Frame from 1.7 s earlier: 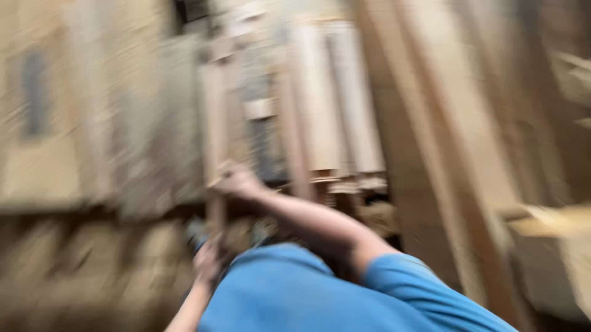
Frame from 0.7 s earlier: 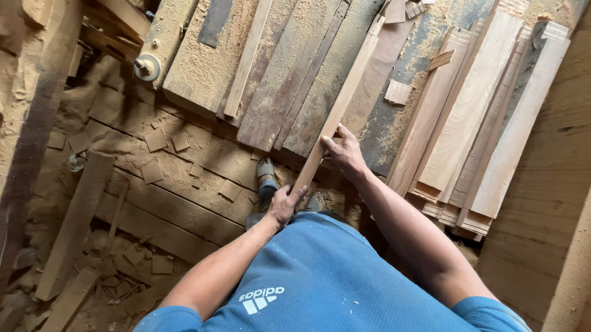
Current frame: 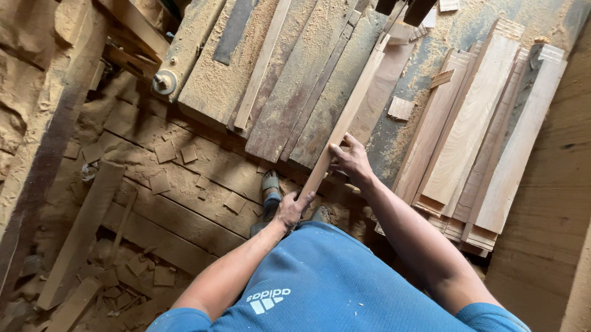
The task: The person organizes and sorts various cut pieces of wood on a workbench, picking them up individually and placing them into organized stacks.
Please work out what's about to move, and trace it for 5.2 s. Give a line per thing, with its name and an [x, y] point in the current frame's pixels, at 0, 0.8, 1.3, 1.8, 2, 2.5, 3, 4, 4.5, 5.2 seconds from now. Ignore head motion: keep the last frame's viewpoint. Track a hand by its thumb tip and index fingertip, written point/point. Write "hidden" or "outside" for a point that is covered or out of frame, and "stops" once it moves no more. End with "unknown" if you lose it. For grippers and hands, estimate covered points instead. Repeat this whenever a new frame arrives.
tenoned wooden slat: [347, 115] [349, 110] [344, 169] [358, 172] [366, 169] [562, 232] outside outside outside outside
left hand: [312, 194]/[305, 204] [314, 190]/[308, 202] [301, 246]/[288, 225] [310, 257]/[302, 242] [313, 259]/[304, 243] [452, 294]/[449, 273] [398, 269]/[397, 252] [253, 10]/[251, 17] outside outside
right hand: [331, 145]/[333, 137] [333, 141]/[334, 134] [350, 174]/[331, 173] [366, 177]/[336, 181] [374, 181]/[346, 179] [520, 255]/[553, 251] outside [364, 169]/[380, 153] [363, 153]/[383, 141] [387, 141]/[400, 128]

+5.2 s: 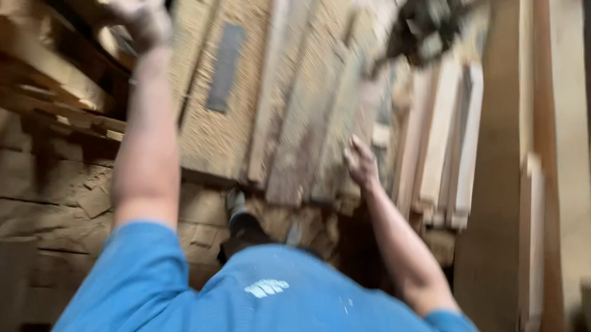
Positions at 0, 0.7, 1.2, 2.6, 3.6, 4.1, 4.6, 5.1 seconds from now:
pale tenoned wooden slat: [440, 134] [439, 199] [358, 210] [354, 193] [359, 177] [360, 173] [367, 177] [350, 331]
left hand: outside [318, 284]/[313, 273] [345, 282]/[320, 261] [338, 256]/[322, 256] [337, 248]/[311, 248] [336, 240]/[320, 248] [342, 237]/[326, 244] outside
right hand: [346, 152]/[354, 138] [431, 231]/[419, 209] [355, 248]/[351, 229] [346, 207]/[342, 196] [350, 202]/[345, 188] [348, 196]/[347, 181] [357, 191]/[353, 177] [351, 292]/[349, 283]

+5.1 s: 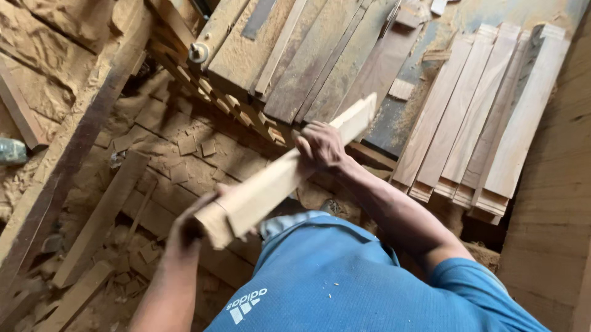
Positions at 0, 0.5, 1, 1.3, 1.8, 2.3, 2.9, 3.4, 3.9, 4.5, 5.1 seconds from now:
pale tenoned wooden slat: [288, 173] [358, 120] [336, 105] [339, 98] [339, 97] [339, 96] [342, 91] [345, 105] [447, 153] [582, 249] [582, 262]
wooden slat with dark edge: [525, 115] [525, 115] [525, 115] [525, 115] [525, 115] [525, 115] [525, 115] [525, 115] [525, 115] [525, 115] [494, 129]
left hand: [259, 187]/[267, 191] [303, 192]/[303, 187] [305, 160]/[304, 169] [311, 157]/[306, 165] [310, 153]/[306, 165] [308, 152]/[303, 162] [311, 151]/[302, 160] [309, 163]/[304, 173] [334, 174]/[335, 157] [317, 177]/[315, 164] [318, 180]/[315, 167]
right hand: [299, 141]/[302, 141] [362, 121]/[342, 125] [328, 114]/[337, 100] [332, 110]/[341, 95] [331, 107]/[343, 93] [331, 105]/[341, 90] [334, 101]/[344, 86] [336, 116]/[338, 114] [432, 152]/[468, 149] [564, 248]/[587, 244] [461, 152]/[503, 152]

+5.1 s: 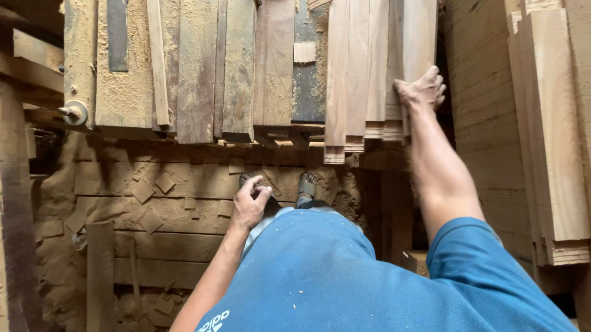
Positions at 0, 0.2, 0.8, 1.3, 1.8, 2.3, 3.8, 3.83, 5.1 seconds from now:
wooden slat with dark edge: [418, 46] [402, 46] [391, 69] [317, 154] [293, 179] [302, 36] [229, 113] [228, 112] [238, 78]
left hand: [269, 188]/[261, 174] [282, 189]/[274, 174] [283, 182]/[274, 168] [295, 183]/[287, 169] [290, 186]/[284, 174] [255, 197]/[252, 189] [250, 178]/[256, 179] [250, 178]/[256, 178] [254, 165]/[260, 176]
right hand: [397, 84]/[437, 66] [378, 87]/[416, 68] [393, 118]/[406, 111] [357, 190]/[348, 181] [360, 202]/[351, 215] [325, 46]/[329, 54] [246, 122]/[248, 106] [246, 121]/[249, 106] [250, 105]/[253, 92]

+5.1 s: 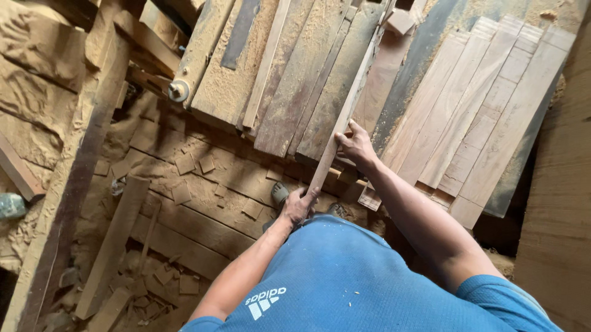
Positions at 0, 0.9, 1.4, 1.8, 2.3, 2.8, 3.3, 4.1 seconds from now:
wooden slat with dark edge: [347, 111] [352, 103] [247, 226] [332, 145] [326, 139] [336, 129] [334, 128] [336, 123]
left hand: [319, 188]/[316, 199] [324, 184]/[327, 194] [271, 269]/[280, 255] [288, 264]/[278, 233] [289, 210]/[296, 217] [297, 198]/[299, 196] [298, 195]/[302, 197] [299, 192]/[300, 196]
right hand: [337, 133]/[342, 122] [347, 128]/[356, 116] [264, 228]/[270, 216] [311, 169]/[298, 178] [314, 154]/[317, 148] [318, 144]/[331, 130] [317, 140]/[321, 132] [319, 138]/[325, 124]

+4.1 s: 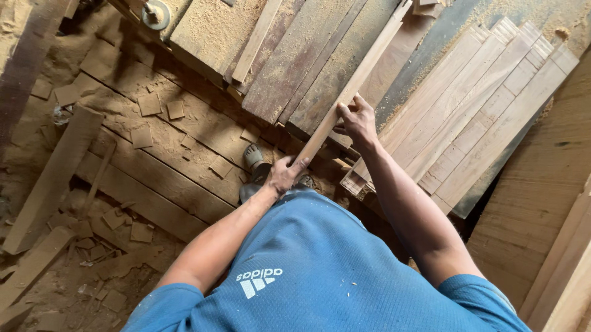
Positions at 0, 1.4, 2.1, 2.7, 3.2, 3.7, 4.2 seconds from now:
wooden slat with dark edge: [349, 92] [327, 136] [221, 43] stops
pinkish wooden slat: [423, 103] [423, 103] [423, 103] [390, 139] [353, 123] [343, 95] [344, 91]
left hand: [307, 159]/[302, 163] [269, 216]/[250, 189] [285, 92]/[280, 80] [333, 198]/[323, 188] [290, 199]/[272, 171] [295, 170]/[292, 176] [299, 163]/[293, 170]
right hand: [340, 105]/[347, 91] [310, 156]/[317, 149] [357, 212]/[358, 206] [381, 189]/[374, 179] [321, 153]/[324, 145] [325, 115]/[327, 113] [329, 108]/[329, 106]

